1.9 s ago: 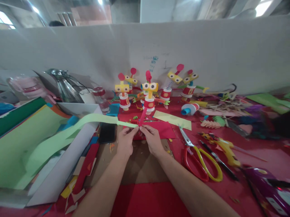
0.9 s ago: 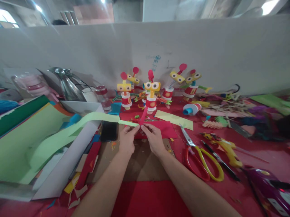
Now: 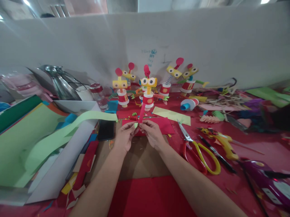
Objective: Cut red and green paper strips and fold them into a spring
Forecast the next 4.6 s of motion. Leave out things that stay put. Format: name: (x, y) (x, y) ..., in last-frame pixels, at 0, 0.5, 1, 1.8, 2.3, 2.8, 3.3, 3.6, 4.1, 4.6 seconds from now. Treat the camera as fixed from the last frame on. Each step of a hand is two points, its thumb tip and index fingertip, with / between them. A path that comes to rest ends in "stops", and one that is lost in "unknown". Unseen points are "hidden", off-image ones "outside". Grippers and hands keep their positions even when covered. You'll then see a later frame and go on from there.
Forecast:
left hand: (138, 125)/(135, 122) (138, 126)/(134, 124) (137, 123)/(134, 120) (138, 124)/(134, 123) (137, 123)/(133, 123) (137, 122)/(134, 123) (134, 121)/(132, 123) (132, 121)/(128, 123) (137, 123)/(136, 123) (134, 122)/(131, 122)
right hand: (140, 124)/(141, 123) (138, 128)/(139, 125) (138, 124)/(136, 124) (138, 124)/(138, 126) (138, 123)/(137, 122) (137, 124)/(135, 123) (138, 124)/(136, 123) (138, 124)/(137, 124) (139, 123)/(137, 122) (137, 125)/(137, 119)

